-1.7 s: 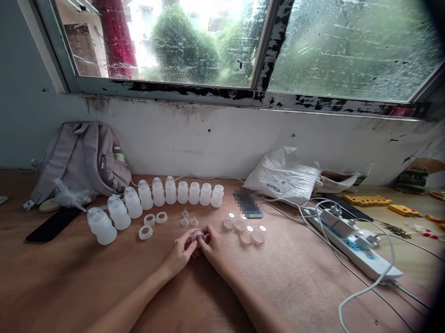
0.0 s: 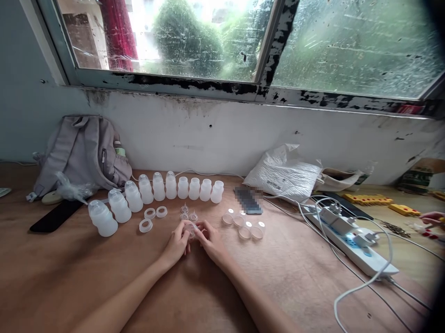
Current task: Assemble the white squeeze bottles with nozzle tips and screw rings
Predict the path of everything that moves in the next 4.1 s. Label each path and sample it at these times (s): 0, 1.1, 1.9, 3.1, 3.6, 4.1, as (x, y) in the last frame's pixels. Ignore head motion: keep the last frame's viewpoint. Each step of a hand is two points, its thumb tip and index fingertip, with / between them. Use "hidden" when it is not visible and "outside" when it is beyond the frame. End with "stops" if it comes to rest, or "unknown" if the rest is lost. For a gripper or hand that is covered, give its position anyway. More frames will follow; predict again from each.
white screw ring: (191, 228) (195, 221) (197, 218) (202, 225) stops
clear nozzle tip: (191, 227) (195, 217) (198, 214) (207, 224) stops
white squeeze bottle: (183, 188) (183, 188) (175, 221) (187, 230) (188, 232) (189, 233)
left hand: (191, 230)/(194, 226) (186, 208)/(186, 202) (176, 218)/(178, 214) (187, 237)/(191, 220) (188, 240)/(193, 222) (191, 237)/(194, 224)
right hand: (197, 230)/(195, 228) (202, 225)/(201, 233) (205, 222)/(200, 221) (210, 223)/(211, 229) (211, 221)/(214, 230) (210, 222)/(209, 222)

